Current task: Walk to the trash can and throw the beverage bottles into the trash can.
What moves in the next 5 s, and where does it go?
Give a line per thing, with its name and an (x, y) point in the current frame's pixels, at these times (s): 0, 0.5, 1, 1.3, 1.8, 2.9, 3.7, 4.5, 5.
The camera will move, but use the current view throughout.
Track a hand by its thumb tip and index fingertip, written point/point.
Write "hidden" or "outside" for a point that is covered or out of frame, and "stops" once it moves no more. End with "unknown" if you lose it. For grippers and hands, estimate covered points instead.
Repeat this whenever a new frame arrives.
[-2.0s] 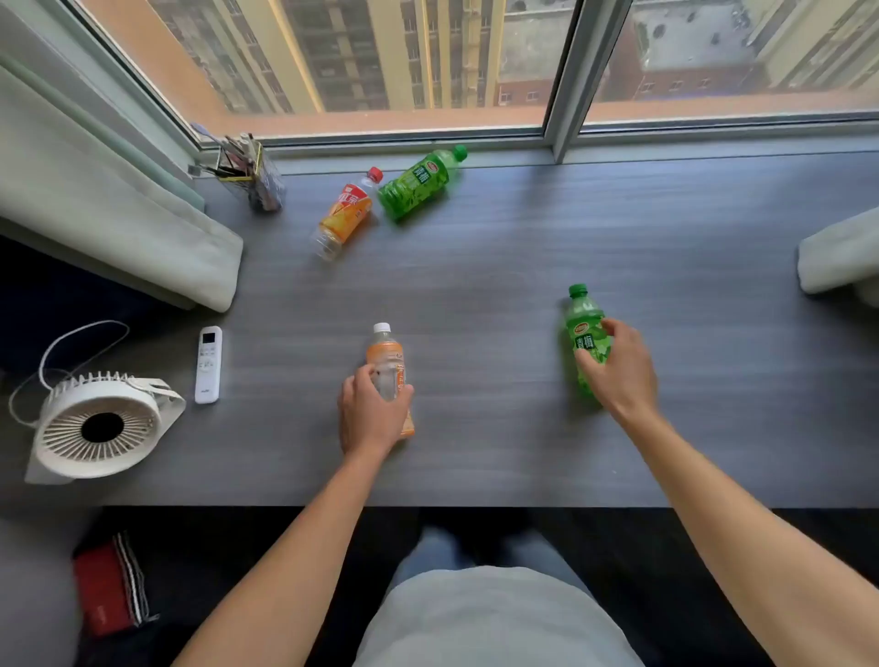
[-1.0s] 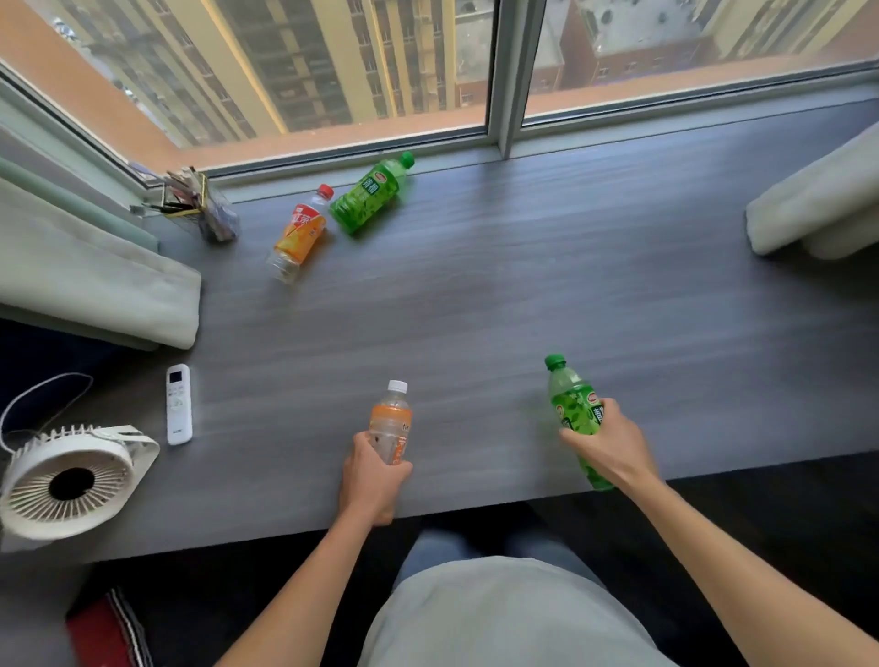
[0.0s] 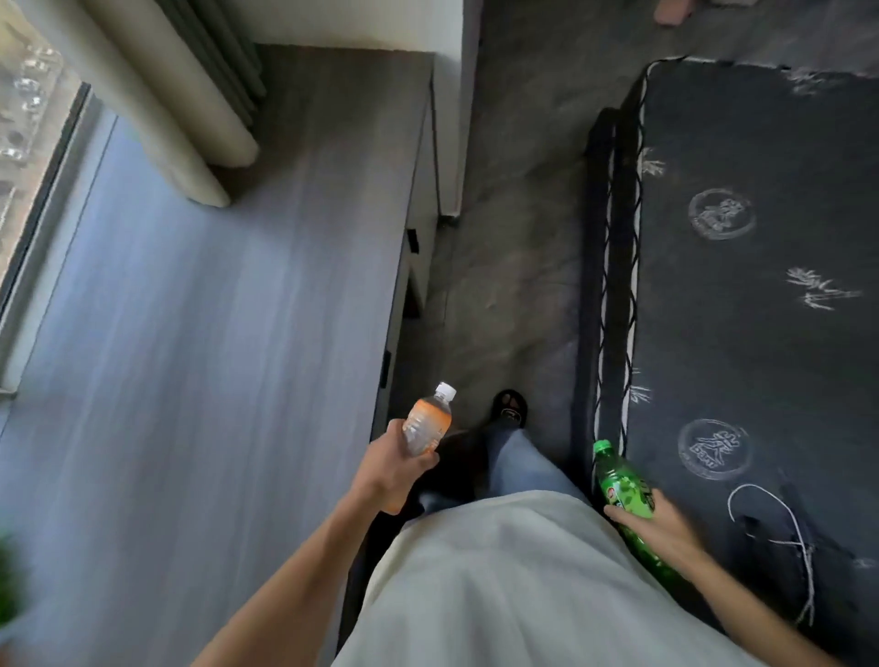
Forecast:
white-capped bottle with orange label: (419, 441) (430, 354) (457, 197) (521, 87) (519, 40) outside outside outside outside
green bottle with green cap: (633, 506) (654, 315) (649, 211) (683, 195) (700, 1) outside outside outside outside
left hand: (435, 458)/(413, 440) (443, 364)/(424, 359) (471, 208)/(455, 206) (536, 102)/(518, 100) (538, 53)/(515, 64) outside outside outside outside
right hand: (606, 517)/(626, 507) (628, 325)/(643, 326) (626, 224)/(645, 237) (659, 209)/(674, 223) (675, 23)/(685, 46) outside outside outside outside

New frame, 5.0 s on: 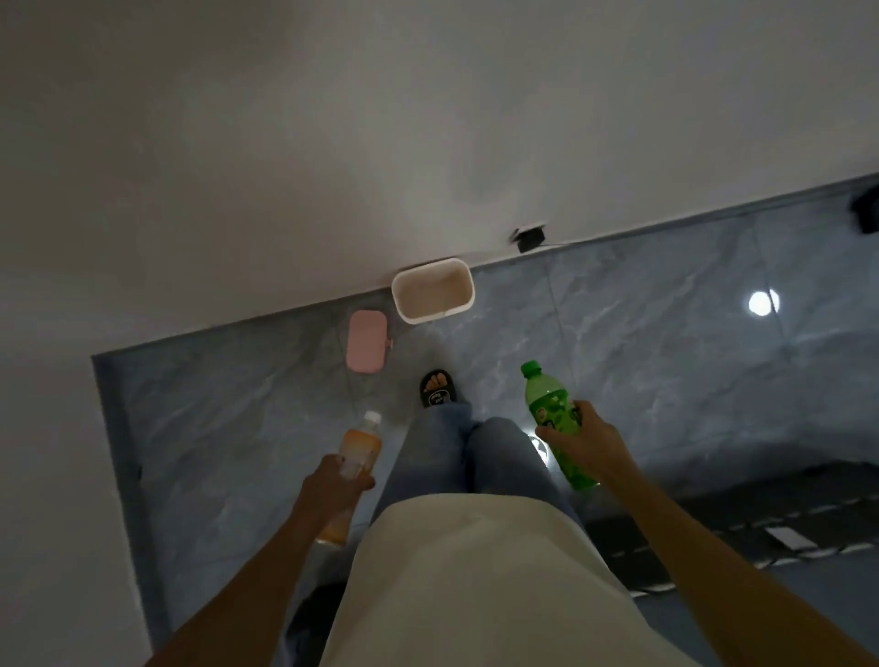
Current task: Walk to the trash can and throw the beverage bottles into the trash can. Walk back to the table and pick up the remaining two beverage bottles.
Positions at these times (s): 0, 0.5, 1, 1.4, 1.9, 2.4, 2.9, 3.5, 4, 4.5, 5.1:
white-capped bottle with orange label: (352, 473) (394, 374) (401, 335) (404, 328) (406, 315) (431, 292) (431, 306) (430, 306) (430, 306) (430, 306) hidden
green bottle with green cap: (558, 424) (533, 358) (433, 291) (431, 302) (432, 294) stops
left hand: (377, 482)/(343, 467) (412, 369)/(390, 372) (413, 330)/(402, 333) (416, 325)/(406, 326) (418, 314)/(403, 313) (432, 298)/(428, 282) (436, 303)/(431, 297) (423, 342)/(425, 351) (413, 472)/(417, 471) (427, 581)/(439, 579) outside
right hand: (538, 430)/(566, 411) (516, 369)/(535, 357) (434, 306)/(438, 282) (431, 309)/(432, 298) (434, 301)/(434, 300) (449, 316)/(442, 310) (454, 316)/(446, 310) (462, 336)/(459, 336) (530, 384)/(529, 390) (498, 402)/(509, 403) (278, 552)/(289, 548)

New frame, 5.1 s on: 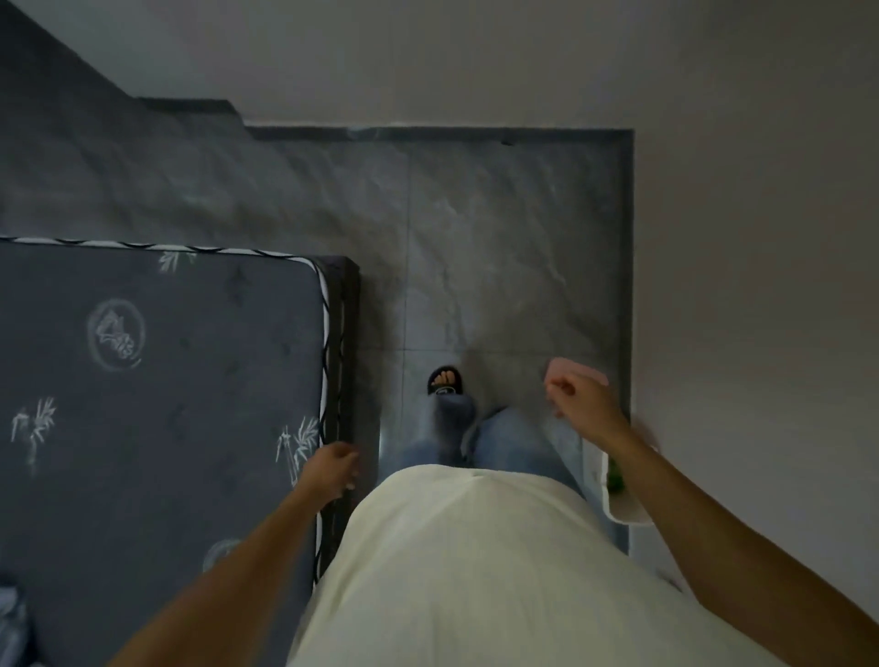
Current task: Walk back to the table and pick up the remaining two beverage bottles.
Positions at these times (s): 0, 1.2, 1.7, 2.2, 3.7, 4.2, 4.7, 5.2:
left hand: (351, 463)/(356, 468) (310, 273)/(320, 275) (153, 111)/(165, 111) (127, 141)/(143, 147) outside outside outside outside
right hand: (550, 389)/(545, 394) (368, 55)/(371, 68) (328, 7)/(337, 23) outside outside outside outside outside

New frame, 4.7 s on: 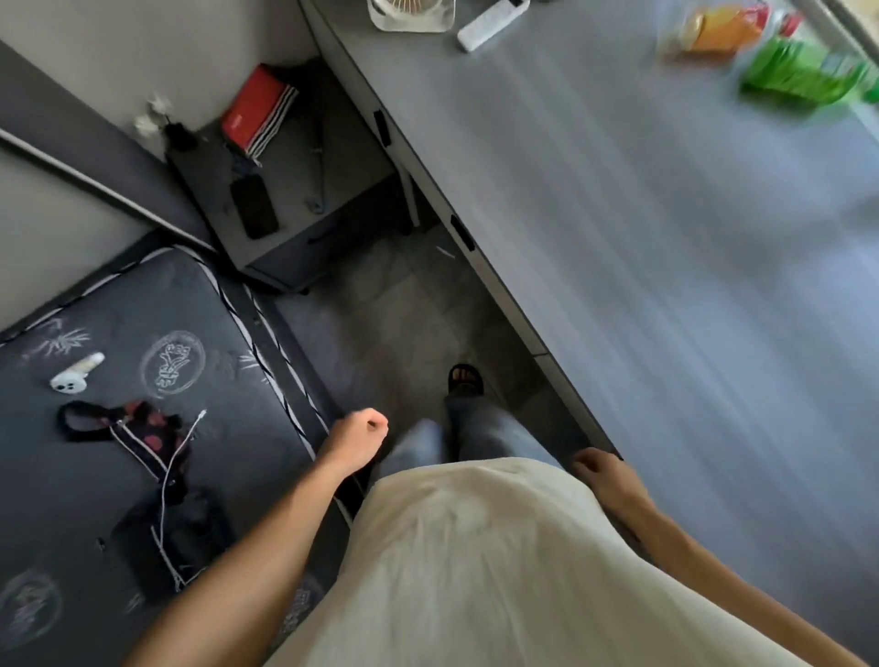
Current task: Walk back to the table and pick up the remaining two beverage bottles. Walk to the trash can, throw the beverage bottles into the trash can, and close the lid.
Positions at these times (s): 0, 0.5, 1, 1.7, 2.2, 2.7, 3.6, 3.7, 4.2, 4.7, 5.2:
red-capped bottle with orange and red label: (725, 30) (725, 30) (725, 30) (725, 30) (725, 30) (716, 31) (503, 160) (495, 171) (533, 336) (565, 419) (650, 544)
green bottle with green cap: (810, 74) (810, 74) (810, 74) (810, 74) (810, 74) (792, 105) (571, 311) (549, 330) (381, 463) (418, 593) outside
left hand: (383, 427)/(390, 433) (317, 371)/(321, 380) (401, 197)/(401, 209) (647, 56)/(651, 57) (736, 33)/outside (711, 54)/(705, 17) (492, 176)/(506, 155) (490, 189)/(498, 168) (512, 345)/(541, 337) (549, 430)/(572, 416) (635, 558)/(648, 533)
right hand: (573, 466)/(568, 465) (520, 299)/(513, 301) (517, 332)/(512, 331) (717, 139)/(735, 125) (797, 99)/(841, 35) (774, 91)/(809, 96) (574, 274)/(577, 306) (553, 296)/(555, 328) (409, 441)/(387, 459) (452, 590)/(425, 590) outside

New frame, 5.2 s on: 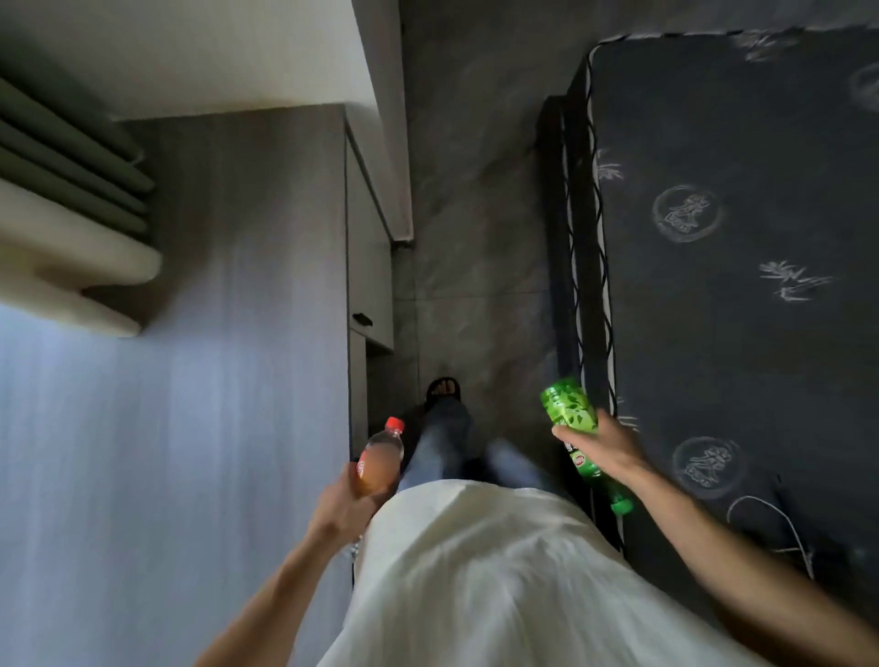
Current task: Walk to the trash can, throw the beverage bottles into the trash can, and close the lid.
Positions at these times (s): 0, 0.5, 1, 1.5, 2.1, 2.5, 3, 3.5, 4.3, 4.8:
red-capped bottle with orange and red label: (375, 477) (441, 268) (420, 228) (435, 88) outside outside outside outside outside outside
green bottle with green cap: (584, 440) (638, 383) (621, 141) (614, 73) outside outside outside outside outside outside
left hand: (395, 492)/(370, 481) (462, 270)/(435, 256) (449, 218)/(422, 223) (461, 71)/(431, 89) outside outside outside outside outside outside
right hand: (552, 429)/(574, 431) (611, 371)/(620, 381) (596, 130)/(608, 149) (590, 68)/(605, 78) outside/(641, 1) outside outside outside outside outside

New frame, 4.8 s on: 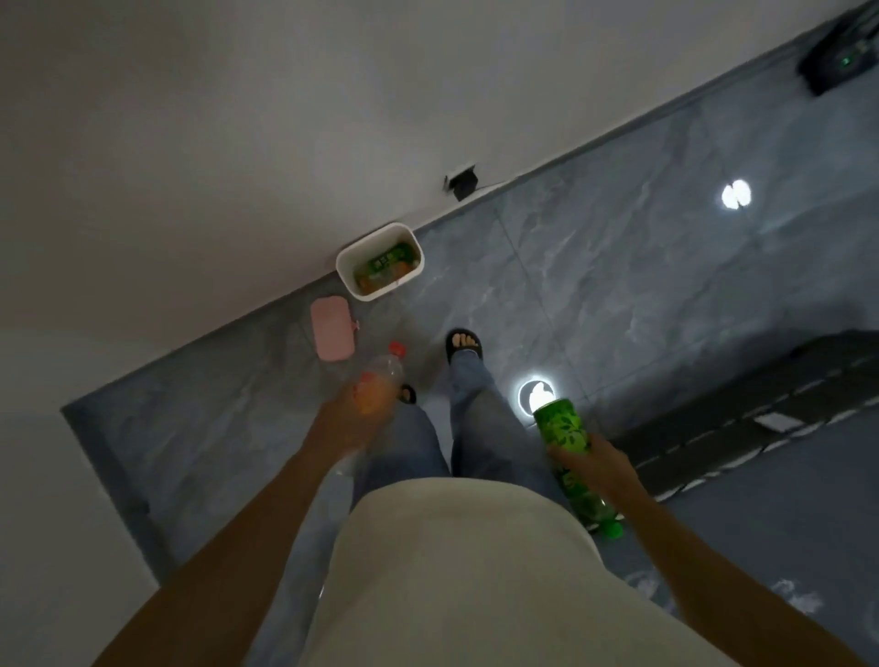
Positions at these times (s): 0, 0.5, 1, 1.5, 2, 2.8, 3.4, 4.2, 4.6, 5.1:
red-capped bottle with orange and red label: (369, 402) (359, 403) (355, 302) (358, 290) (376, 260) (386, 275) (386, 275) (386, 275) (386, 275) hidden
green bottle with green cap: (577, 463) (473, 313) (385, 261) (383, 258) (380, 259) (375, 261) (375, 261) (375, 261) (375, 261) hidden
pink trash can lid: (332, 327) (332, 327) (332, 327) (332, 327) (332, 327) (332, 327) (332, 327) (342, 340) (326, 311) (373, 261)
left hand: (395, 410)/(361, 389) (380, 397)/(353, 398) (365, 300)/(353, 303) (369, 288)/(353, 288) (384, 268)/(368, 249) (377, 282)/(372, 270) (354, 347)/(344, 346) (344, 370)/(343, 360) (326, 335)/(327, 317) (376, 281)/(370, 266)
right hand: (547, 449)/(570, 448) (448, 320)/(469, 303) (374, 279)/(373, 254) (379, 273)/(370, 255) (397, 280)/(392, 271) (403, 284)/(395, 277) (360, 331)/(340, 327) (360, 335)/(352, 338) (343, 329)/(347, 317) (383, 283)/(384, 285)

